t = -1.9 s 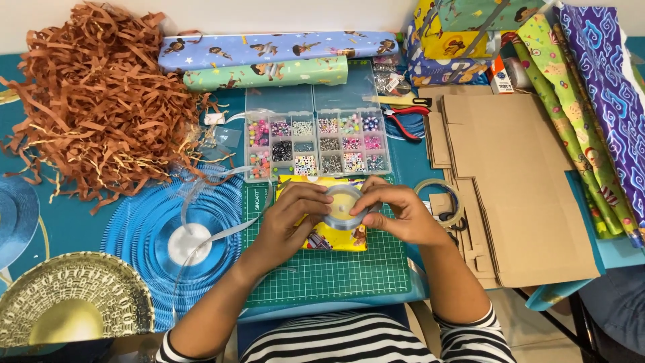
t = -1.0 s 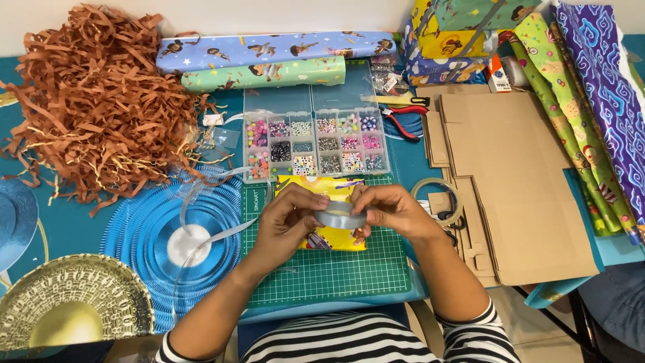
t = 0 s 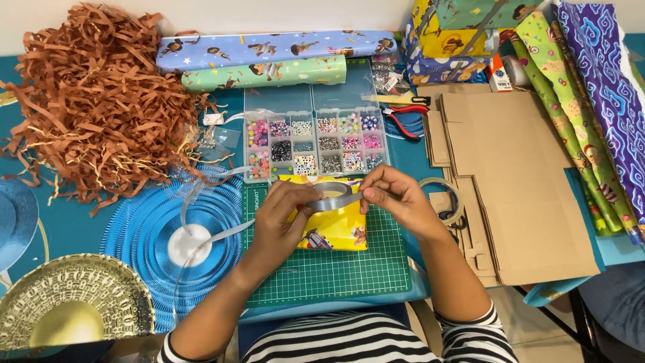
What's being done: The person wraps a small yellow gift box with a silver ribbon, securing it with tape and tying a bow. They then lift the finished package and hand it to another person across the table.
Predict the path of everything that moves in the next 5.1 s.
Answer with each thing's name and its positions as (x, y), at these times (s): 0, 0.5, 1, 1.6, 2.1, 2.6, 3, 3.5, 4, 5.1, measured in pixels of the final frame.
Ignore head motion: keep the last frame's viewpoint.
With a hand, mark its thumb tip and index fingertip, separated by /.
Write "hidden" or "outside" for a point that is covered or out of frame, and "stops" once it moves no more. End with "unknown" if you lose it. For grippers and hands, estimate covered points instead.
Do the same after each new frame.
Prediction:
small silver ribbon spool: (329, 197) (341, 205) (336, 197) (392, 180) (405, 155) stops
cut length of silver ribbon: (197, 223) (197, 223) (197, 223) (197, 223) (197, 223) (197, 223) (197, 223) (223, 238) (309, 323) (282, 250)
left hand: (314, 204)/(320, 198) (330, 216)/(319, 205) (334, 221)/(318, 209) (343, 231)/(333, 207) (330, 218)/(320, 192) (312, 215)/(300, 196) (193, 285)/(183, 274) (202, 253)/(202, 255) (261, 319)/(261, 314) (112, 254)/(118, 261)
right hand: (366, 192)/(359, 190) (363, 202)/(363, 189) (342, 198)/(352, 178) (396, 186)/(408, 159) (407, 150)/(404, 145) (400, 167)/(404, 152) (382, 229)/(378, 207) (329, 286)/(321, 273) (365, 320)/(370, 333) (483, 192)/(480, 184)

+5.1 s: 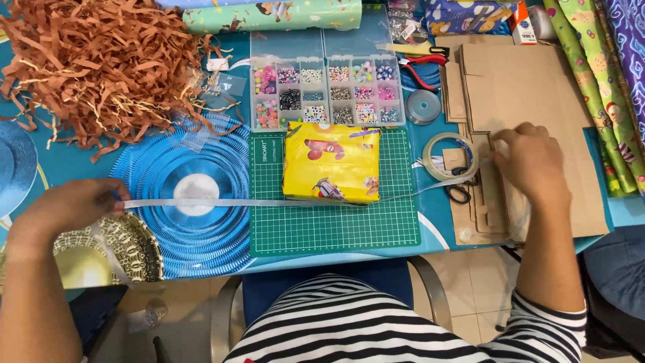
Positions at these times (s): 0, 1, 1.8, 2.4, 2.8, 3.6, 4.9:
small yellow wrapped gift box: (332, 163) (332, 186) (312, 185) (325, 190) (323, 192) (303, 213) (309, 205)
cut length of silver ribbon: (292, 203) (397, 193) (357, 193) (277, 201) (367, 191) (360, 202) (334, 182)
left hand: (118, 203)/(124, 212) (281, 224)/(287, 203) (212, 207)/(219, 213) (251, 188)/(255, 209) (197, 202)/(218, 219) (319, 136)/(347, 119) (312, 89)/(317, 95)
right hand: (500, 148)/(497, 141) (332, 253)/(362, 184) (388, 204)/(382, 192) (367, 193)/(357, 183) (413, 182)/(400, 176) (478, 127)/(471, 128) (479, 196)/(501, 174)

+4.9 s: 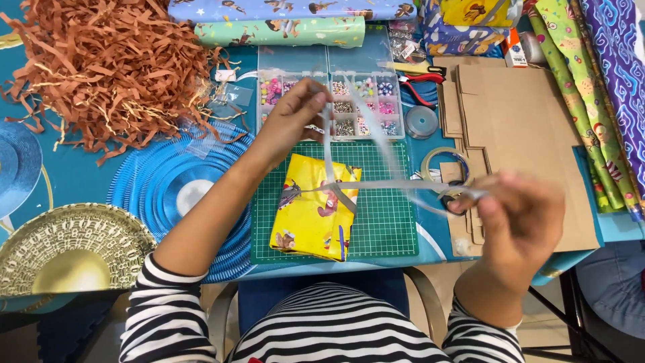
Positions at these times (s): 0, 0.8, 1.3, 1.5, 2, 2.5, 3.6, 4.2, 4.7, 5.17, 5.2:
cut length of silver ribbon: (343, 186) (330, 199) (328, 203) (332, 199) (321, 199) (321, 200) (326, 211) stops
left hand: (323, 97)/(328, 103) (310, 144)/(330, 139) (318, 179)/(315, 180) (315, 174)/(308, 175) (287, 195)/(280, 198) (291, 196)/(285, 196) (276, 209)/(269, 220) (268, 195)/(266, 203) (276, 192)/(279, 196) (277, 205)/(279, 205) (277, 206)/(279, 205)
right hand: (484, 200)/(505, 179) (357, 222)/(357, 217) (344, 240)/(350, 239) (346, 258)/(347, 239) (362, 235)/(361, 210) (366, 242)/(362, 216) (388, 210)/(390, 215) (386, 218)/(392, 226) (366, 222)/(372, 227) (365, 219)/(374, 218) (366, 218)/(375, 218)

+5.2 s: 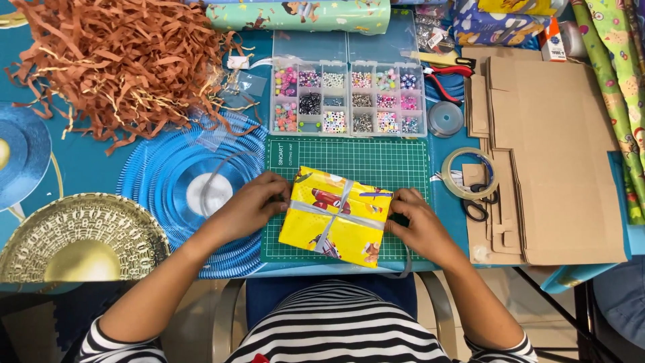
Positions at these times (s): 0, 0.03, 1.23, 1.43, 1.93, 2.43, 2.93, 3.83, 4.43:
small yellow wrapped gift box: (336, 217) (336, 217) (357, 234) (359, 239) (342, 203) (339, 202) (340, 195) stops
cut length of silver ribbon: (336, 215) (336, 215) (361, 232) (364, 227) (340, 201) (337, 199) (338, 193) stops
left hand: (286, 206)/(289, 205) (287, 207)/(289, 206) (287, 207)/(296, 188) (289, 204)/(309, 210) (298, 227)/(298, 223) (290, 189)/(306, 190) (321, 178)/(313, 150) stops
right hand: (378, 223)/(388, 223) (378, 223)/(388, 223) (416, 214)/(414, 204) (418, 216)/(416, 215) (397, 206)/(393, 208) (382, 198)/(366, 194) (334, 176)/(323, 155) (352, 241)/(338, 177) (342, 231)/(334, 192)

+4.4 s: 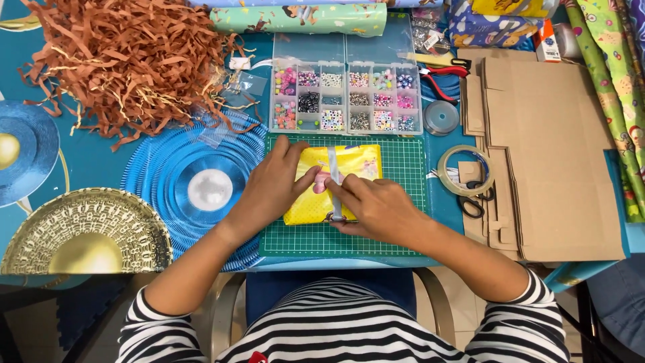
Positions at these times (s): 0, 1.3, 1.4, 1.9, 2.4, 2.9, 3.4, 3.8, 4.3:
small yellow wrapped gift box: (334, 186) (333, 203) stops
cut length of silver ribbon: (335, 183) (336, 196) (335, 195) (335, 194) (336, 189) (343, 178) (340, 179) (343, 179) (340, 185)
left hand: (318, 170)/(306, 147) (315, 178)/(318, 156) (310, 179)/(317, 156) (203, 172)/(212, 173) (324, 160)/(333, 162) (342, 156)/(331, 134) (341, 174)/(354, 173) (349, 175)/(357, 164) (349, 173)/(344, 170)
right hand: (336, 223)/(329, 185) (335, 190)/(339, 182) (336, 188)/(334, 177) (335, 189)/(335, 182) (338, 184)/(338, 177) (343, 174)/(346, 166) (343, 170)/(340, 163) (363, 148)/(351, 140) (344, 208)/(345, 205)

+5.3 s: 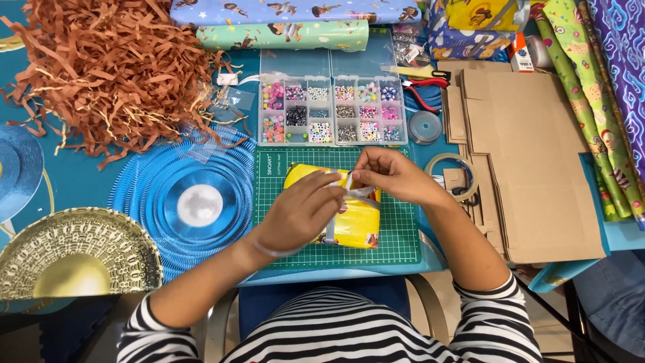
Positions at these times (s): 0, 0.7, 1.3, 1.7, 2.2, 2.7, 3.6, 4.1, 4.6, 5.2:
small yellow wrapped gift box: (331, 207) (336, 208) (337, 207) (336, 208) (334, 209) (341, 209) (341, 210) (346, 204) (335, 192) (330, 196)
cut length of silver ribbon: (346, 195) (337, 205) (337, 205) (337, 209) (335, 211) (340, 208) (343, 208) (342, 199) (338, 189) (335, 191)
left hand: (339, 204)/(345, 202) (336, 226)/(333, 226) (333, 229)/(332, 227) (334, 236)/(328, 235) (333, 238)/(330, 235) (331, 233)/(335, 233) (339, 241)/(332, 233) (325, 229)/(323, 220) (282, 200)/(306, 203) (290, 205)/(316, 177)
right hand: (354, 175)/(353, 177) (346, 165)/(345, 168) (341, 150)/(335, 155) (345, 172)/(340, 178) (339, 179)/(341, 182) (363, 174)/(369, 172) (349, 204)/(359, 185) (351, 181)/(358, 181) (354, 177)/(365, 175) (349, 181)/(360, 181)

